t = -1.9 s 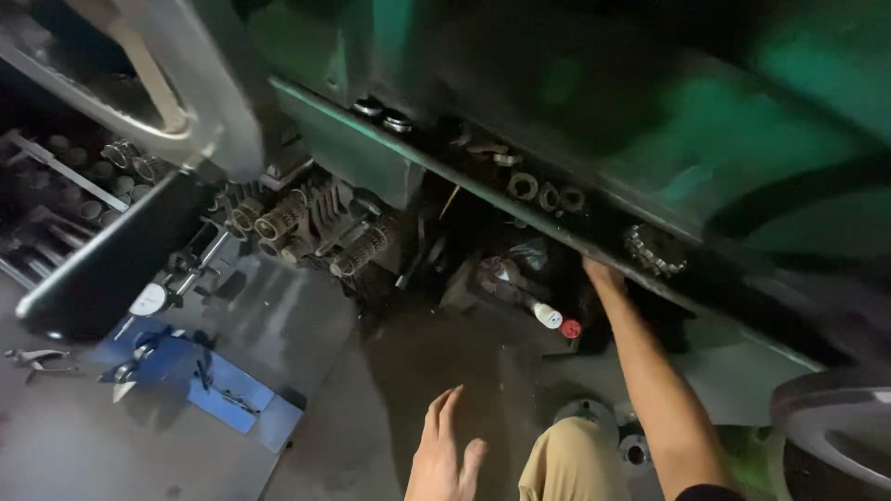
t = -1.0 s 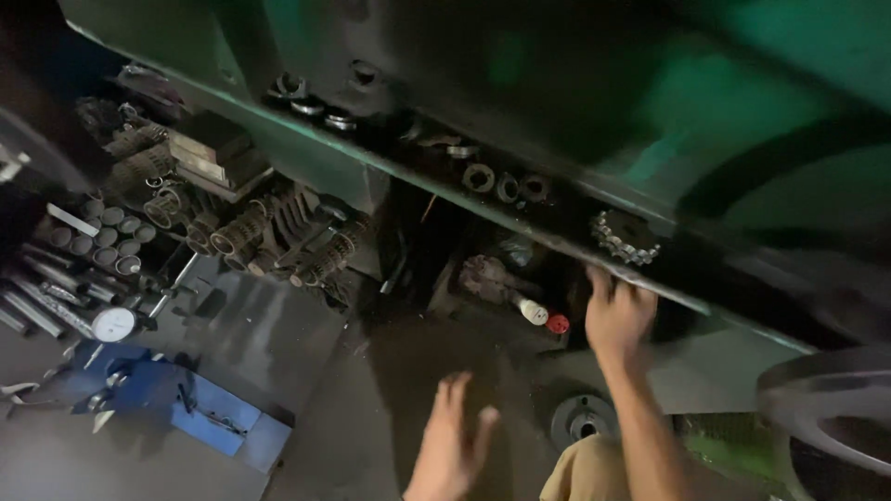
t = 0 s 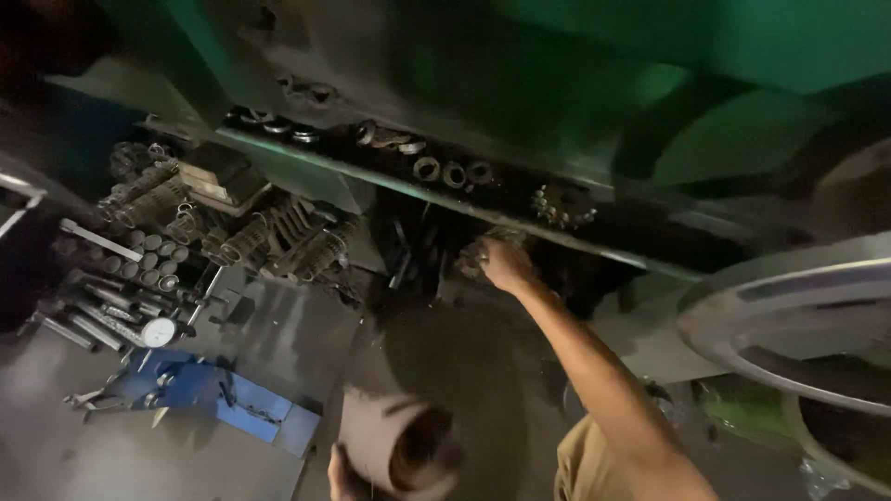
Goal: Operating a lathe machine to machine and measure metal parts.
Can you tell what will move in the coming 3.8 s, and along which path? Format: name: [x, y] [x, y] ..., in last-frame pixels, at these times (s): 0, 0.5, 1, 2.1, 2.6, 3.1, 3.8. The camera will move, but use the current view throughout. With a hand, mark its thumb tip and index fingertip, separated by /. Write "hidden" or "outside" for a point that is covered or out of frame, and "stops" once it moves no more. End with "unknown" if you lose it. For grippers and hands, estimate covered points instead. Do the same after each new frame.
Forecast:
brown sandpaper roll: [394, 443] [411, 420] [461, 406] [569, 425] [578, 406] [594, 405] [588, 434]
small silver-topped can: [482, 256] [544, 258] [566, 292] [563, 286] stops
left hand: [347, 458]/[369, 439] [357, 469]/[374, 454] [410, 412]/[399, 390] [616, 422]/[584, 356] [629, 382]/[620, 373] [638, 392]/[628, 383] [632, 433]/[624, 419]
right hand: [479, 257]/[480, 239] [547, 256]/[546, 262] [557, 298]/[564, 285] [607, 409]/[611, 374] [637, 393]/[624, 380] [652, 389]/[644, 375] [623, 423]/[628, 429]

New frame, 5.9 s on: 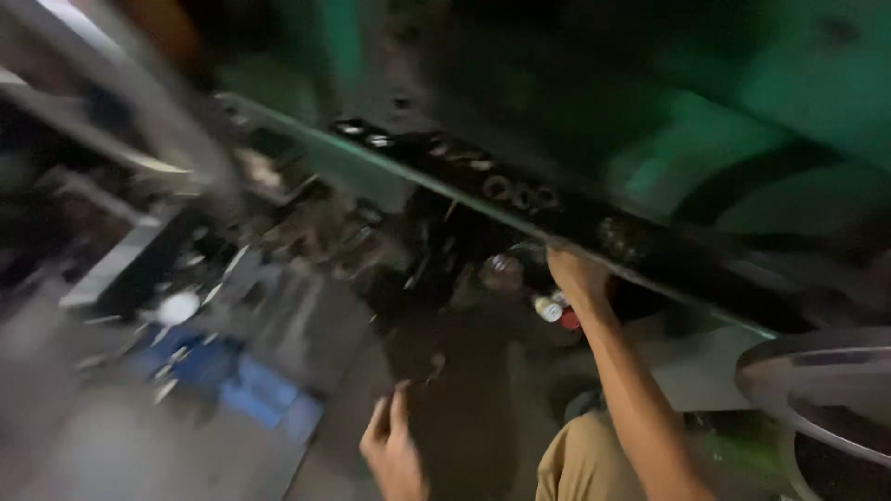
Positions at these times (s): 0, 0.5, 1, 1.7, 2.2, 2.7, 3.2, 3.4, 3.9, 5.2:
narrow sandpaper strip: [418, 380] outside hidden hidden hidden hidden hidden hidden outside hidden
left hand: [399, 401]/[405, 392] outside unknown
right hand: [546, 243]/[561, 226] outside unknown

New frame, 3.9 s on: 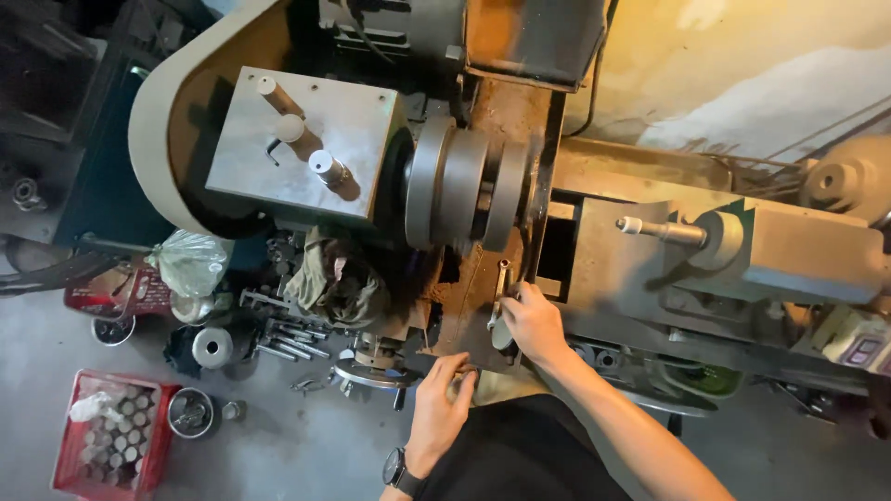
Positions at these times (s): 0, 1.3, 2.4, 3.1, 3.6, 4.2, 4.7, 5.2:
narrow sandpaper strip: [517, 295] [531, 255] [533, 267] [555, 298] stops
left hand: [470, 374]/[465, 354] [357, 185]/[311, 155] [366, 177]/[323, 145] [386, 168]/[344, 137] [387, 168]/[347, 136] [384, 166]/[345, 139] [378, 171]/[342, 144] [372, 180]/[338, 149]
right hand: [505, 309]/[502, 298] [535, 260]/[529, 248] [529, 268]/[512, 239] [535, 268]/[506, 244] [534, 263]/[506, 242] [529, 267]/[501, 247] [526, 271]/[508, 261] [527, 268]/[506, 258]

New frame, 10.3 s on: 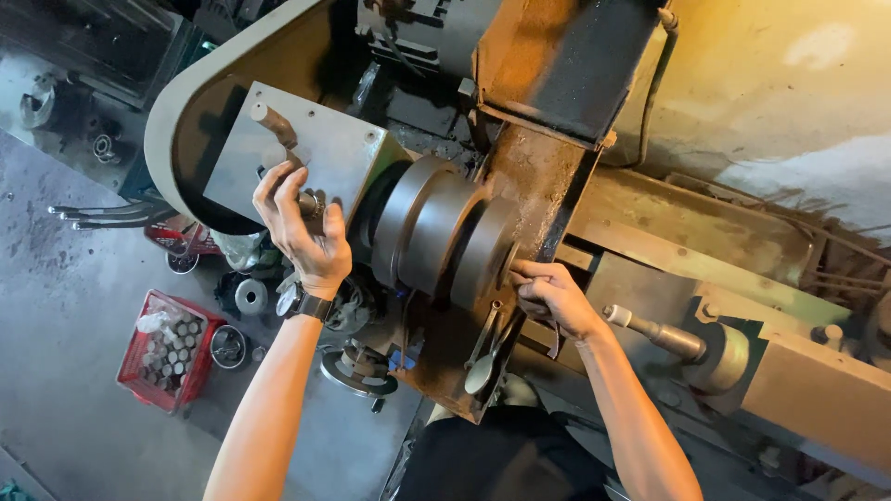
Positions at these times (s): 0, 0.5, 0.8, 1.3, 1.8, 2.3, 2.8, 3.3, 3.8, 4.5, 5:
left hand: [333, 202]/[303, 173] [331, 205]/[302, 175] [332, 204]/[304, 174] [335, 204]/[308, 174] [339, 200]/[313, 171] [343, 199]/[318, 168] [345, 199]/[322, 170] [342, 203]/[320, 173] [336, 203]/[314, 173] [337, 205]/[295, 169] [337, 205]/[299, 169]

